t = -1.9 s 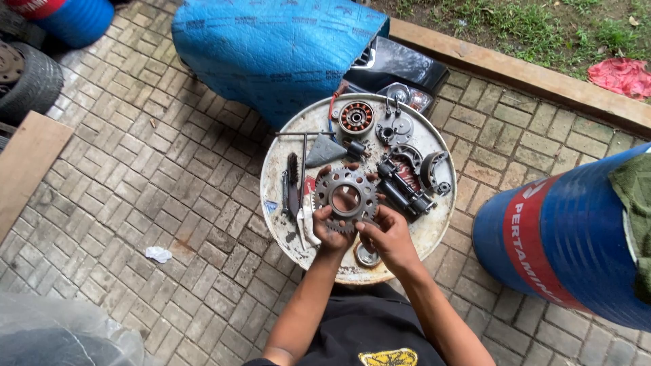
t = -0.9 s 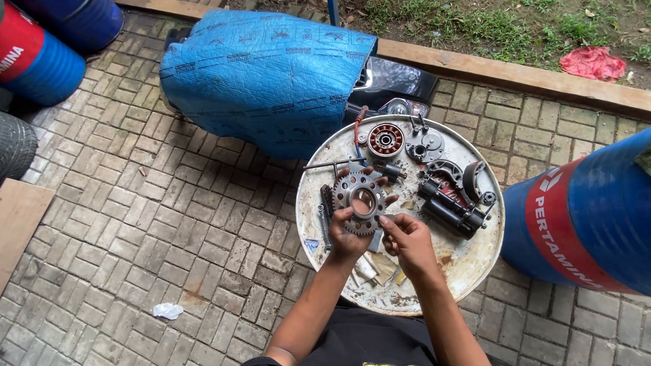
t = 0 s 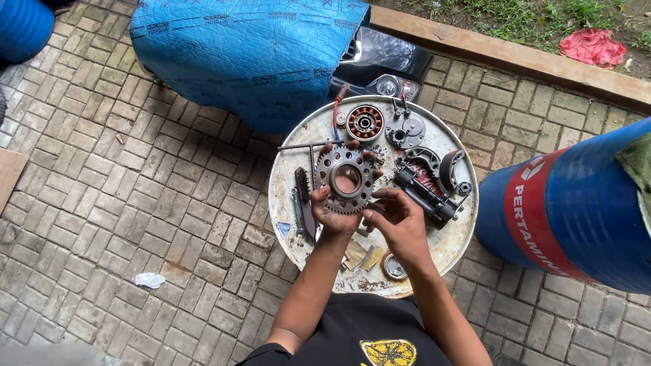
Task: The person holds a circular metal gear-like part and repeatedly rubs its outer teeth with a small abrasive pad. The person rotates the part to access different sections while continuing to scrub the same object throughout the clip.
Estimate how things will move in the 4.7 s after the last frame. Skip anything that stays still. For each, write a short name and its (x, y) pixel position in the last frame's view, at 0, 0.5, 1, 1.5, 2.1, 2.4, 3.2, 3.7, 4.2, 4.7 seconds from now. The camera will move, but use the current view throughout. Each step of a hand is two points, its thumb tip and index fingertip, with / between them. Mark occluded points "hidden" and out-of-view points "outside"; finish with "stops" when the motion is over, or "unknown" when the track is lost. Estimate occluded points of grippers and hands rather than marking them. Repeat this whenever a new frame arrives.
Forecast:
perforated metal gear: (345, 180) (348, 181) (352, 187) (351, 188) (355, 186) (356, 185) (358, 185) (363, 189) (371, 195) (359, 196)
small abrasive pad: (370, 206) (366, 206) (368, 208) (371, 202) (371, 210) (373, 210) (378, 202) (393, 202) (403, 197) (409, 206)
left hand: (326, 188)/(328, 145) (327, 191)/(334, 169) (342, 204)/(338, 153) (340, 206)/(339, 155) (337, 198)/(344, 151) (338, 196)/(342, 151) (341, 197)/(344, 150) (330, 192)/(340, 188) (326, 181)/(369, 150) (323, 181)/(353, 156)
right hand: (364, 213)/(371, 197) (360, 209)/(368, 214) (363, 212)/(373, 220) (368, 203)/(375, 214) (366, 211)/(375, 220) (367, 211)/(374, 216) (372, 205)/(376, 218) (391, 203)/(389, 210) (401, 200)/(400, 205) (405, 207)/(404, 206)

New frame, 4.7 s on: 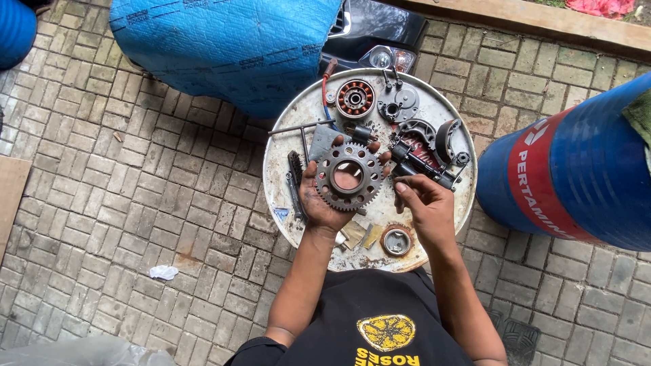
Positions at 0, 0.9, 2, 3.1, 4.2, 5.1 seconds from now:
perforated metal gear: (348, 176) (349, 180) (359, 190) (360, 213) (354, 177) (348, 182)
small abrasive pad: (401, 182) (377, 174) (384, 177) hidden (370, 189) (367, 186)
left hand: (309, 163)/(338, 135) (315, 176)/(339, 141) (331, 183)/(361, 146) (367, 176)/(384, 167) (337, 176)/(347, 143) (327, 192)/(335, 155)
right hand: (397, 183)/(396, 182) (373, 175)/(376, 175) (383, 178)/(385, 177) (356, 204)/(360, 207) (368, 190)/(369, 187) (362, 188)/(367, 188)

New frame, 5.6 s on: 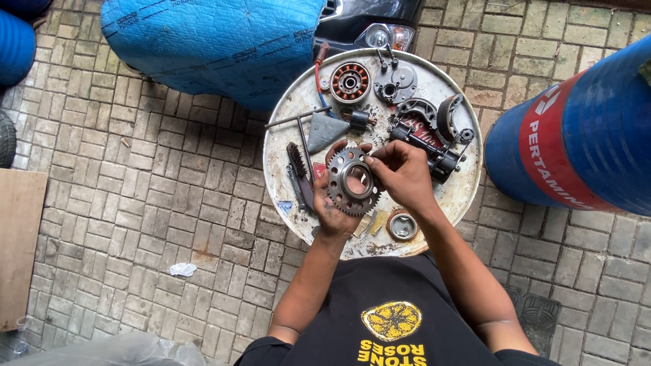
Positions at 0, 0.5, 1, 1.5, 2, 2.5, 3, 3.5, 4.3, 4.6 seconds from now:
perforated metal gear: (354, 182) (343, 173) (347, 179) (363, 181) (349, 182) (363, 177) (356, 183) (363, 178) (365, 185) (355, 186)
small abrasive pad: (366, 157) (358, 189) hidden hidden hidden hidden hidden hidden hidden (387, 171)
left hand: (324, 170)/(340, 143) (333, 164)/(331, 134) (344, 159)/(343, 132) (378, 196)/(366, 156) (335, 158)/(356, 137) (363, 177)/(367, 132) (348, 168)/(358, 135) (360, 180)/(371, 137) (363, 203)/(378, 153) (327, 172)/(355, 141)
right hand: (368, 159)/(373, 157) (356, 194)/(357, 191) (356, 193)/(356, 190) (366, 166)/(368, 169) (358, 201)/(363, 205) (360, 194)/(369, 199) (352, 198)/(361, 202) (356, 193)/(371, 205) (371, 186)/(380, 200) (382, 174)/(388, 185)

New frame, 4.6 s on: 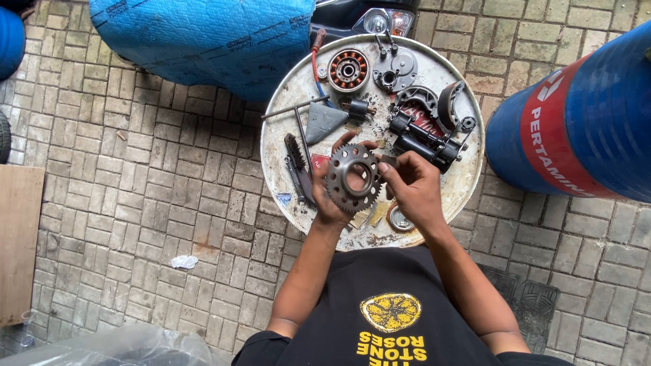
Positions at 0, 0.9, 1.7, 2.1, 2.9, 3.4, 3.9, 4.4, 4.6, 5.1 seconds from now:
perforated metal gear: (354, 178) (351, 172) (348, 172) (348, 169) (348, 168) (347, 167) (339, 166) (346, 167) stops
small abrasive pad: (387, 162) (391, 176) (381, 178) (383, 174) (384, 174) (383, 176) (403, 159) (391, 167) (382, 176) (387, 172)
left hand: (325, 164)/(354, 131) (315, 155)/(339, 127) (312, 160)/(334, 130) (311, 159)/(334, 127) (311, 157)/(335, 124) (312, 158)/(336, 124) (301, 157)/(324, 123) (309, 154)/(336, 123) (311, 149)/(340, 122) (315, 147)/(345, 122)
right hand: (382, 165)/(388, 176) (387, 179)/(389, 180) (377, 182)/(380, 180) (377, 180)/(381, 176) (379, 178)/(381, 173) (376, 181)/(380, 173) (403, 159)/(401, 163) (381, 168)/(381, 182) (373, 179)/(379, 187) (374, 174)/(382, 187)

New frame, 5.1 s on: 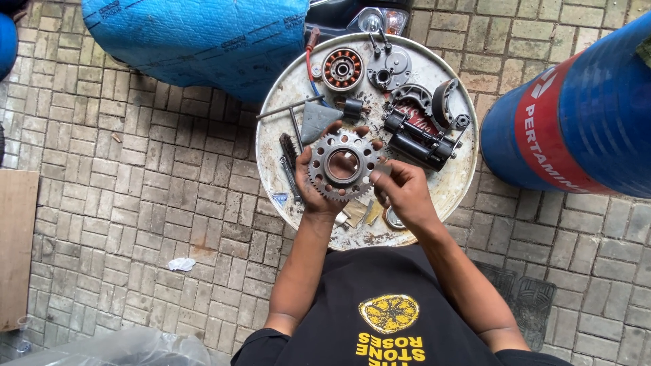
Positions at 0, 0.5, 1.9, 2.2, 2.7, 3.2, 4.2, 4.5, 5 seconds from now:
small abrasive pad: (381, 170) (378, 171) (392, 167) (380, 183) (378, 187) (381, 188) (384, 185) (385, 186) (381, 191)
left hand: (309, 146)/(339, 121) (309, 147)/(340, 118) (319, 162)/(337, 109) (317, 170)/(341, 113) (312, 177)/(334, 117) (312, 174)/(333, 114) (314, 182)/(332, 121) (313, 182)/(332, 121) (318, 193)/(327, 124)
right hand: (368, 172)/(377, 185) (371, 174)/(382, 192) (388, 168)/(394, 171) (376, 189)/(384, 190) (371, 192)/(384, 201) (374, 193)/(389, 201) (379, 188)/(392, 197) (379, 190)/(393, 200) (375, 194)/(391, 204)

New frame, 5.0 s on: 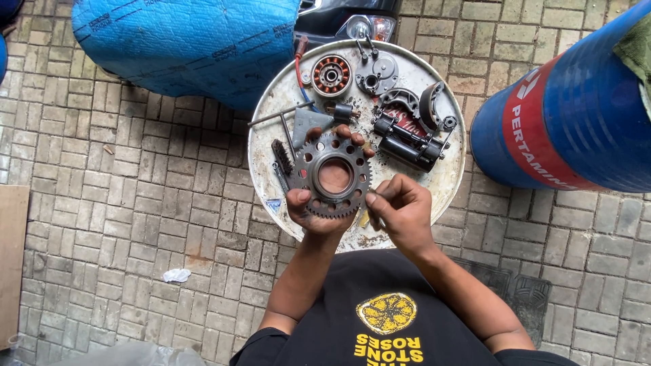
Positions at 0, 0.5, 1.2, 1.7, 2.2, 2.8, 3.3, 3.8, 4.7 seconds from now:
small abrasive pad: (371, 193) (368, 201) (377, 190) (360, 196) (359, 195) (360, 186) (363, 188) (371, 181) (369, 176)
left hand: (308, 196)/(315, 128) (302, 199)/(310, 130) (298, 195)/(305, 127) (295, 194)/(305, 128) (295, 192)/(305, 127) (299, 191)/(307, 126) (300, 187)/(312, 123) (302, 188)/(315, 123) (305, 193)/(317, 124)
right hand: (366, 196)/(381, 205) (361, 204)/(373, 204) (369, 193)/(371, 186) (361, 202)/(366, 204) (358, 203)/(369, 181) (357, 193)/(371, 175) (356, 194)/(361, 191) (365, 184)/(369, 191) (368, 177)/(369, 192)

